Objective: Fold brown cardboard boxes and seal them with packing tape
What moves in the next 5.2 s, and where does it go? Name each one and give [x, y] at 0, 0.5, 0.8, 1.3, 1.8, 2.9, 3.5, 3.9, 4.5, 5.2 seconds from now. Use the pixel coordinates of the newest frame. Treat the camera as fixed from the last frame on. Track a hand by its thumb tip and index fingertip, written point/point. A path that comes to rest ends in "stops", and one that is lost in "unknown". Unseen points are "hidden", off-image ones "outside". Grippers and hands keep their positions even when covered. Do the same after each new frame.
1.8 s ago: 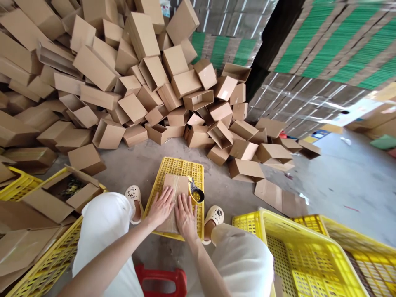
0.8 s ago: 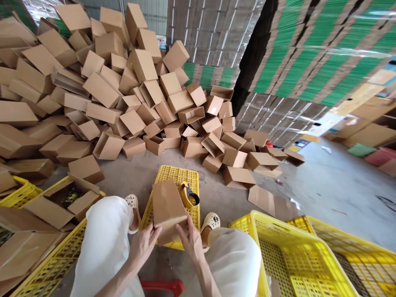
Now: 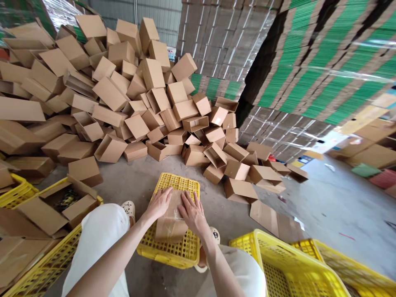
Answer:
small taped brown cardboard box: [173, 217] [173, 215] [172, 215] [167, 219] [170, 218] [172, 223] [163, 216] stops
left hand: [170, 193]/[173, 187] [169, 193]/[171, 191] [169, 189]/[170, 193] [171, 192]/[171, 188] [167, 207]/[165, 192] [162, 232]/[163, 222] [155, 222]/[157, 208] [152, 243]/[161, 227] [158, 258]/[165, 233] [162, 256]/[164, 230]
right hand: [180, 205]/[180, 194] [177, 188]/[178, 195] [175, 192]/[175, 194] [170, 214]/[171, 197] [177, 202]/[182, 189] unknown

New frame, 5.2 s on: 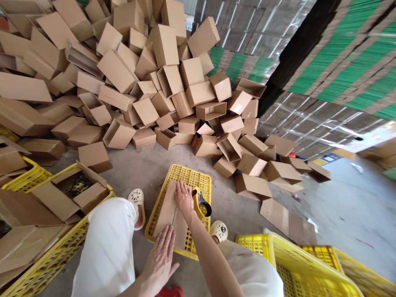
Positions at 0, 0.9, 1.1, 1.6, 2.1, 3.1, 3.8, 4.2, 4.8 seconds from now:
small taped brown cardboard box: [171, 214] [172, 216] [173, 216] [171, 215] [173, 214] [174, 211] [173, 216] [175, 221] [179, 229]
left hand: [172, 257]/[176, 231] [175, 191]/[180, 185] [175, 187]/[179, 183] [170, 204]/[176, 194] [164, 230]/[174, 215] [176, 193]/[179, 183] [161, 243]/[163, 220] [165, 237]/[167, 225] [179, 208]/[181, 200]
right hand: [177, 193]/[177, 183] [178, 245]/[176, 228] [178, 245]/[177, 228] [178, 244]/[176, 227] [177, 244]/[176, 227] [182, 195]/[182, 184] [175, 254]/[177, 235] [184, 248]/[185, 232] [192, 216]/[192, 207]

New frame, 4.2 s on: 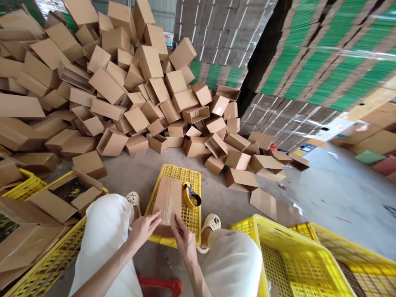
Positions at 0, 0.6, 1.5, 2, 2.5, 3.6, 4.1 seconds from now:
left hand: [159, 219]/[161, 212] [168, 192]/[170, 187] [170, 195]/[169, 182] [170, 203]/[169, 182] [167, 207]/[167, 185] [166, 195]/[169, 183] [167, 194]/[169, 183]
right hand: [175, 225]/[176, 214] [179, 196]/[180, 191] [174, 209]/[183, 190] [177, 188]/[179, 183] [175, 203]/[178, 189] [170, 203]/[173, 188] [166, 211]/[172, 189]

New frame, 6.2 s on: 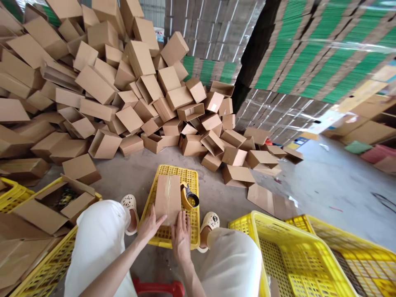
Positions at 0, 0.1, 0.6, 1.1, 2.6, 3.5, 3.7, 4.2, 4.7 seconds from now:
small taped brown cardboard box: [168, 200] [169, 199] [168, 198] [169, 200] [168, 211] [171, 193] stops
right hand: [173, 225]/[178, 212] [169, 229]/[171, 214] [172, 205]/[170, 193] [166, 178]/[168, 172] [178, 228]/[178, 220] [171, 194]/[179, 177] [176, 185]/[178, 174] [181, 182]/[178, 174] [181, 182]/[178, 174]

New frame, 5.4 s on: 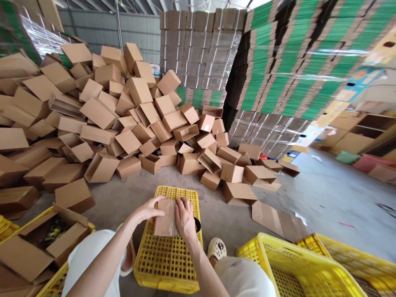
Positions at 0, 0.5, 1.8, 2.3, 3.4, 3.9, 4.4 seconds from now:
right hand: [178, 206]/[173, 196] [178, 206]/[174, 196] [177, 206]/[174, 197] [177, 206]/[174, 198] [178, 204]/[175, 196] [168, 213]/[175, 193] [177, 217]/[176, 199]

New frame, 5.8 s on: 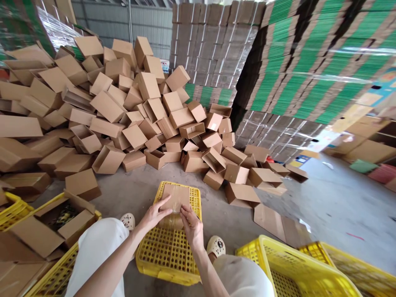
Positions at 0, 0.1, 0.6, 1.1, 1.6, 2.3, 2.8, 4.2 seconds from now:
small taped brown cardboard box: [175, 205] [174, 206] [173, 206] [174, 206] [172, 224] [169, 227] [168, 229] [168, 233]
left hand: [171, 210]/[170, 195] [170, 210]/[170, 196] [171, 210]/[171, 198] [170, 212]/[169, 197] [164, 221]/[166, 207] [164, 248]/[167, 230] [165, 284]/[174, 262] [162, 267]/[166, 242]
right hand: [182, 214]/[179, 209] [182, 215]/[178, 210] [176, 196]/[177, 188] [177, 213]/[180, 197] [177, 219]/[180, 208] [172, 245]/[171, 228] [166, 257]/[164, 241] [170, 233]/[170, 218]

